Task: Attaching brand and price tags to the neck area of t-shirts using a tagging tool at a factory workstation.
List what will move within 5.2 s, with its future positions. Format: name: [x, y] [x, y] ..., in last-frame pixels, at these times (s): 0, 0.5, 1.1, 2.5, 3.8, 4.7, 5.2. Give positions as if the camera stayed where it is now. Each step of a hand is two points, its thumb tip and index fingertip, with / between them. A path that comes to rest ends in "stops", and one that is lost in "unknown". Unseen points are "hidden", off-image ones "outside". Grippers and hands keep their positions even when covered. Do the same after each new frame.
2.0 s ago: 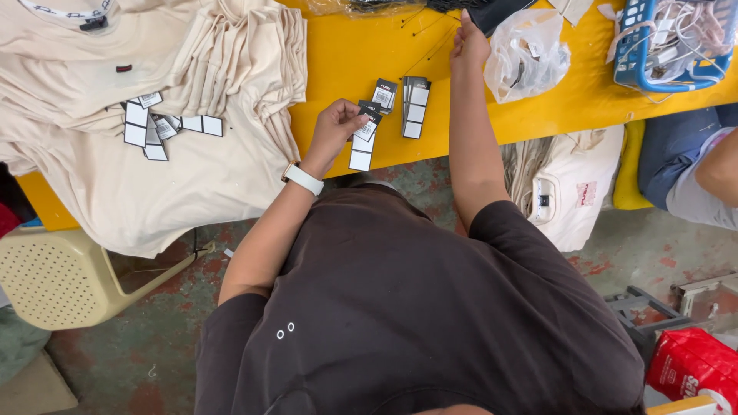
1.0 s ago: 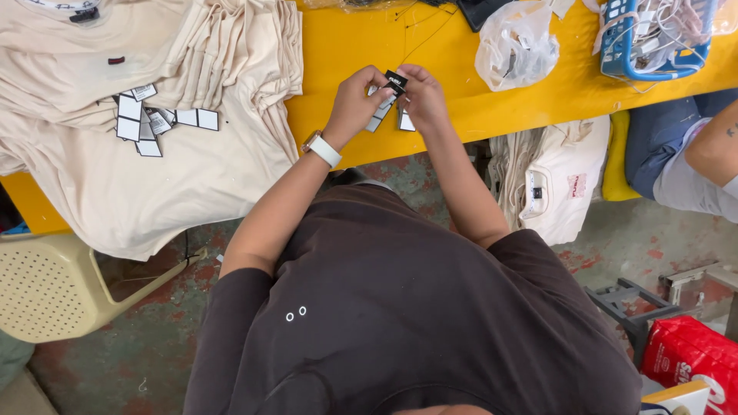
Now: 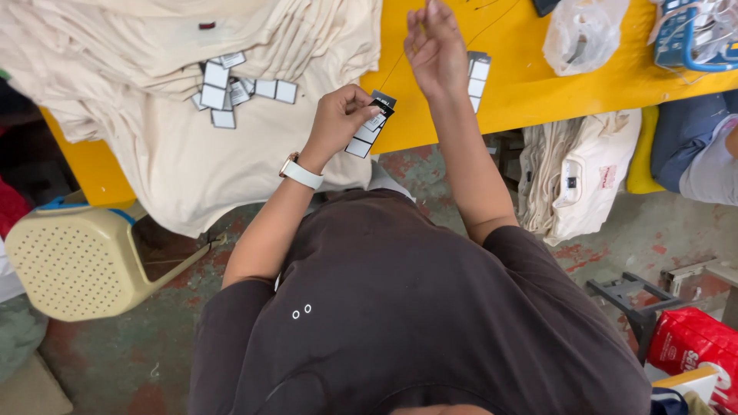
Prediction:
hang tag set (brand and barcode tags): [369, 124] [268, 110] [220, 91] [168, 70] [213, 55] [216, 39] [211, 70]
thin black tag string: [397, 60] [285, 80] [232, 80] hidden outside hidden hidden
cream t-shirt: [201, 18] [201, 18] [201, 18] [201, 18] [200, 3] [189, 12] [181, 14]
left hand: [378, 108]/[368, 111] [259, 94]/[259, 76] [206, 85]/[211, 71] [175, 57]/[191, 68] outside [211, 66]/[231, 60] [204, 42]/[211, 45]
right hand: [431, 11]/[434, 9] [290, 80]/[289, 82] [226, 80]/[225, 86] [203, 51]/[204, 48] outside outside outside

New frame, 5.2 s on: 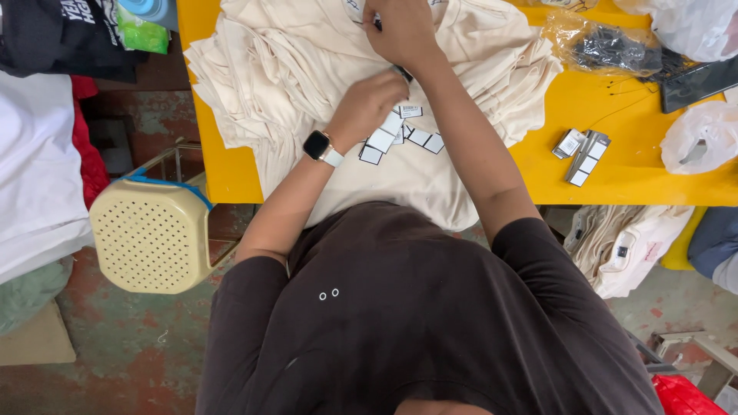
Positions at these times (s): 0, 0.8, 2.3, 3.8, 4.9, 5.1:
hang tag set (brand and barcode tags): [389, 115] [370, 93] [361, 160] stops
hang tag set (brand and barcode tags): hidden hidden hidden [566, 144] [597, 167] [582, 163]
thin black tag string: hidden [367, 39] [359, 119] hidden hidden hidden
cream t-shirt: [363, 51] [362, 50] [377, 104] [366, 112] stops
left hand: [395, 92]/[402, 97] [363, 46]/[362, 44] unknown
right hand: [374, 24]/[372, 26] [380, 27]/[373, 34] [442, 143]/[434, 138] [599, 154]/[625, 137] [650, 128]/[628, 135] [642, 90]/[637, 102]

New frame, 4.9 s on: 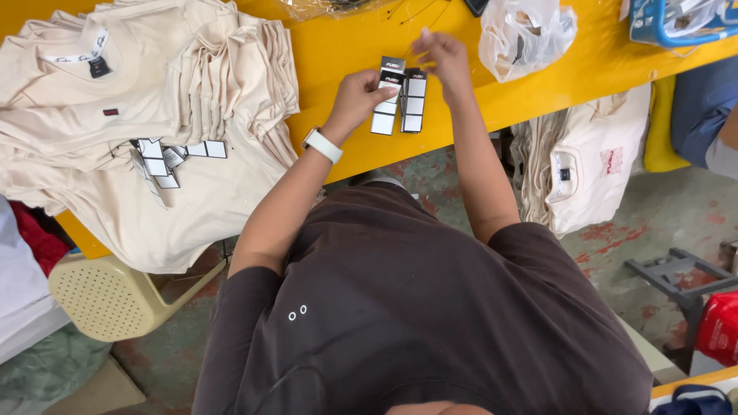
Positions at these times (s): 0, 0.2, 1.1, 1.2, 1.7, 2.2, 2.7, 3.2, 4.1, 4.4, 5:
hang tag set (brand and barcode tags): [387, 98] [361, 101] [337, 152] [315, 159] [193, 200] [145, 221] [122, 206] [118, 197] [75, 162] [71, 140] [68, 121]
thin black tag string: hidden [418, 34] [391, 71] [380, 81] [208, 178] [147, 186] [102, 203] [104, 194] hidden hidden hidden
left hand: [399, 89]/[378, 96] [373, 92]/[357, 74] [345, 144]/[328, 140] [326, 149]/[315, 132] [191, 190]/[184, 168] [131, 208]/[129, 181] [105, 197]/[104, 178] [106, 195]/[107, 183] [89, 155]/[103, 161] [96, 138]/[110, 150] [63, 124]/[69, 127]
right hand: [426, 33]/[421, 48] outside/[446, 3] [424, 62]/[423, 54] [402, 75]/[400, 67] [209, 179]/[213, 178] [149, 186]/[153, 187] [103, 203]/[111, 207] [113, 194]/[113, 201] [119, 139]/[123, 135] [145, 125]/[129, 123] [100, 120]/[92, 91]

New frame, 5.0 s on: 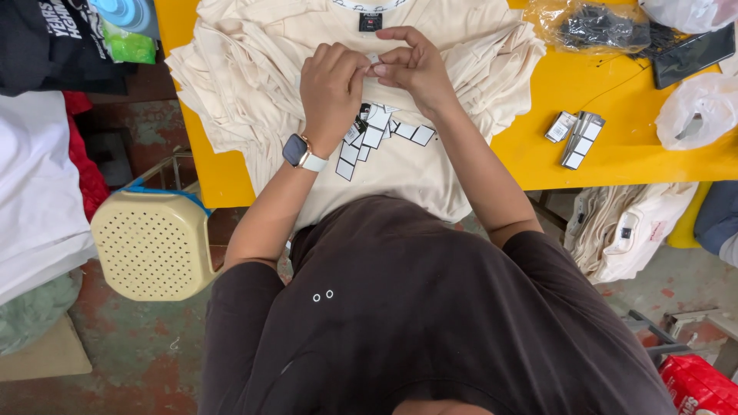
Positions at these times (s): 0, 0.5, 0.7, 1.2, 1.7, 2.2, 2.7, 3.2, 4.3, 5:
hang tag set (brand and barcode tags): [367, 63] [357, 61] [362, 61] [379, 69] [343, 92] [398, 96] [398, 93] [399, 79] [377, 83] [372, 75]
thin black tag string: hidden [377, 56] [382, 51] [382, 61] [391, 48] [399, 38] [394, 31] hidden hidden [354, 10]
cream t-shirt: [367, 43] [367, 43] [367, 43] [367, 43] [367, 43] [378, 48] [377, 46] [365, 49] [343, 35] [343, 34]
left hand: [358, 63]/[364, 69] [362, 53]/[360, 56] [366, 53]/[363, 58] [373, 69]/[375, 78] [370, 91]/[381, 101] [364, 33]/[368, 17] [362, 21]/[361, 29] [401, 100]/[422, 83] [389, 62]/[390, 63] [344, 20]/[355, 30]
right hand: [375, 70]/[377, 38] [381, 58]/[384, 60] [383, 54]/[391, 53] [381, 68]/[385, 45] [381, 72]/[382, 69] [399, 23]/[389, 16] [391, 24]/[392, 9] [380, 42]/[397, 16] [353, 7]/[350, 8] [361, 3]/[359, 7]

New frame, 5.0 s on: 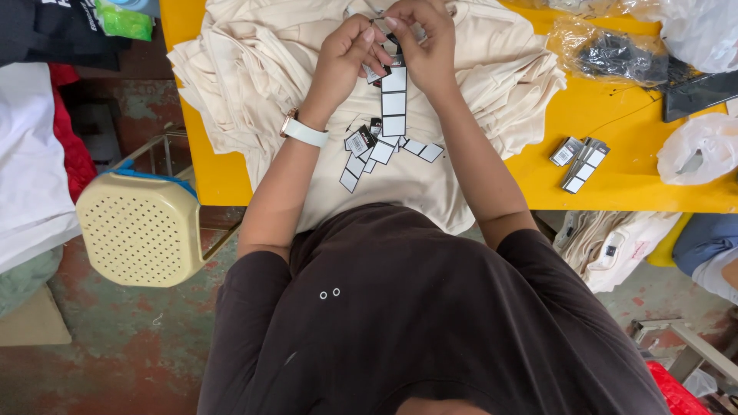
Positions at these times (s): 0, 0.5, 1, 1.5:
hang tag set (brand and barcode tags): [393, 92] [393, 96] [393, 101] [388, 124]
thin black tag string: [382, 23] [382, 32] [390, 47] hidden
cream t-shirt: [367, 46] [368, 50] [374, 58] [420, 91]
left hand: [369, 32]/[380, 43] [376, 38]/[383, 54] [387, 45]/[390, 65] [395, 121]/[386, 99]
right hand: [390, 17]/[388, 21] [391, 25]/[387, 32] [399, 35]/[390, 41] unknown

